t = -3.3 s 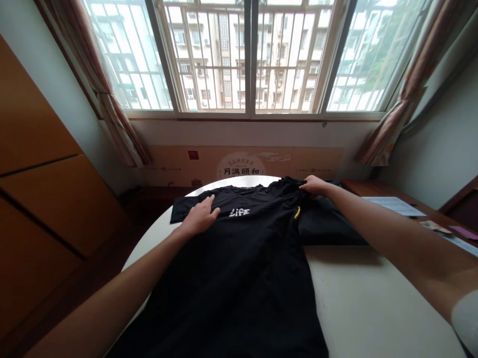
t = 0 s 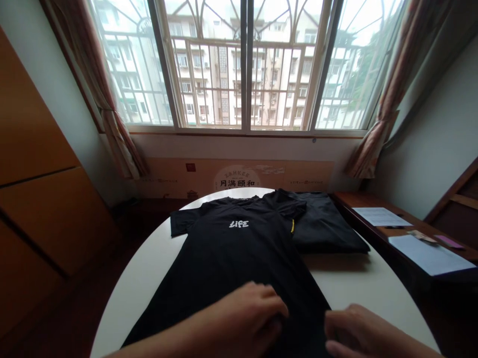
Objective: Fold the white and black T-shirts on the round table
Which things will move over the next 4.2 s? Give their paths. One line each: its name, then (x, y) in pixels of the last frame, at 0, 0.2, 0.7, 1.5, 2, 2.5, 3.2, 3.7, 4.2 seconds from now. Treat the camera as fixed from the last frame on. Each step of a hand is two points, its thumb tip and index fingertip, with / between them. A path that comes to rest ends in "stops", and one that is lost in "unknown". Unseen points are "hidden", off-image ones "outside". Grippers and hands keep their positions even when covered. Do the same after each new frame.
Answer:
black T-shirt with white and yellow print: (233, 266) (236, 269) (238, 267) (243, 267) (239, 271) (239, 269) (236, 259) (236, 264) (238, 273)
left hand: (271, 329)/(287, 325) (226, 231)/(236, 216) (221, 216)/(213, 207) (239, 205)/(235, 201) (213, 205)/(208, 199) (200, 213)/(199, 206) (196, 213)/(198, 209) (216, 220)/(211, 211) (217, 223)/(211, 212)
right hand: (327, 346)/(334, 350) (303, 253)/(303, 258) (299, 204)/(300, 202) (243, 209)/(249, 203) (245, 208)/(256, 200) (248, 207)/(255, 195) (301, 216)/(297, 213) (318, 222)/(310, 224) (284, 210)/(286, 202)

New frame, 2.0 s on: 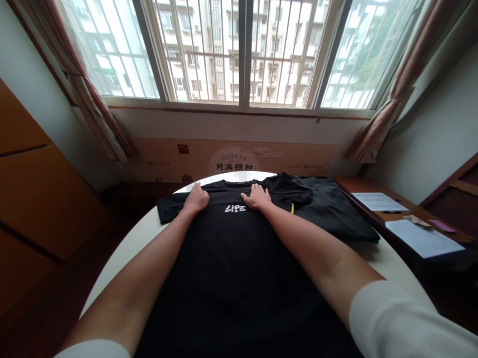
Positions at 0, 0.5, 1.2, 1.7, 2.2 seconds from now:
black T-shirt with white and yellow print: (235, 259) (235, 257) (232, 247) (232, 253) (234, 262)
left hand: (205, 191)/(200, 184) (191, 199)/(190, 191) (186, 200)/(189, 195) (210, 207)/(204, 197) (211, 211)/(204, 198)
right hand: (241, 194)/(253, 185) (245, 193)/(253, 179) (304, 203)/(299, 199) (323, 209)/(313, 212) (285, 196)/(287, 187)

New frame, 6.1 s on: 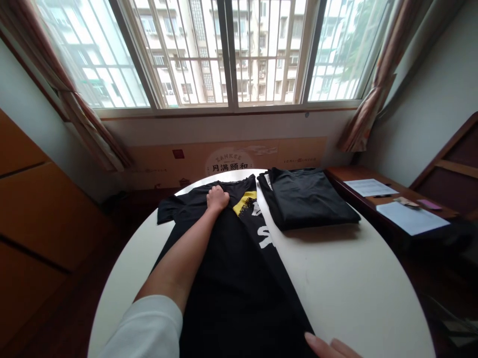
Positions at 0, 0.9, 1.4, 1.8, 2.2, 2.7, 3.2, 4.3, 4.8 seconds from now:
black T-shirt with white and yellow print: (228, 264) (239, 254) (243, 245) (249, 231) (243, 235) (226, 246) (226, 246) (226, 246) (218, 247)
left hand: (225, 192)/(222, 191) (259, 184)/(254, 179) unknown

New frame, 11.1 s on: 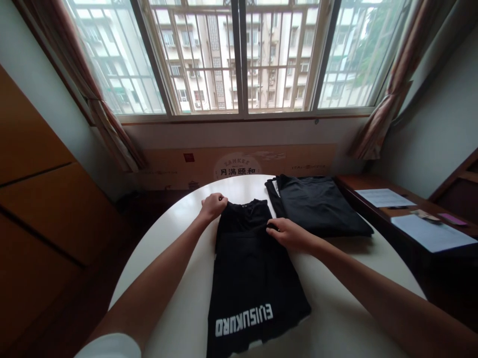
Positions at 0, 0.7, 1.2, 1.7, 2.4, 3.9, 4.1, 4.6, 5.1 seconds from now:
black T-shirt with white and yellow print: (252, 273) (253, 275) (252, 275) (252, 276) (251, 275) (249, 247) stops
left hand: (225, 201)/(226, 205) (240, 204)/(243, 204) (251, 196)/(252, 199) (231, 204)/(233, 207) (242, 201)/(244, 202) (229, 200)/(223, 204) (233, 221)/(224, 225) (234, 231)/(229, 226) (224, 221)/(225, 209)
right hand: (266, 229)/(269, 235) (267, 228)/(267, 234) (268, 229)/(269, 235) (268, 229)/(270, 235) (269, 229)/(269, 235) (259, 197)/(260, 197) (261, 200)/(260, 198) (234, 262)/(233, 232) (235, 297)/(226, 261)

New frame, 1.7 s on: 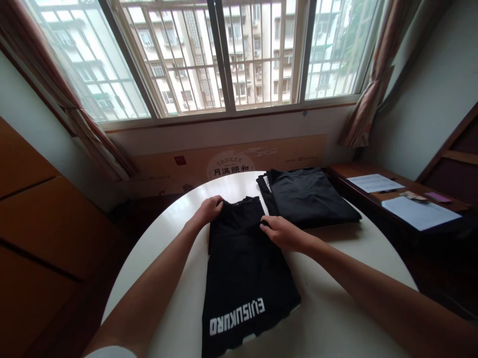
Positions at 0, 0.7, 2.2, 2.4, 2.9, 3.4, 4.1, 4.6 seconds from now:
black T-shirt with white and yellow print: (245, 273) (244, 273) (241, 246) (242, 246) (236, 244) stops
left hand: (222, 205)/(225, 207) (233, 200)/(236, 202) (219, 201)/(213, 206) (224, 221)/(216, 227) (225, 232)/(221, 226) (214, 222)/(215, 211) (266, 216)/(266, 205) (254, 202)/(252, 203)
right hand: (259, 226)/(261, 232) (259, 226)/(261, 232) (250, 194)/(250, 194) (252, 197)/(252, 196) (226, 262)/(223, 232) (228, 297)/(218, 262) (229, 315)/(213, 275) (235, 263)/(228, 251)

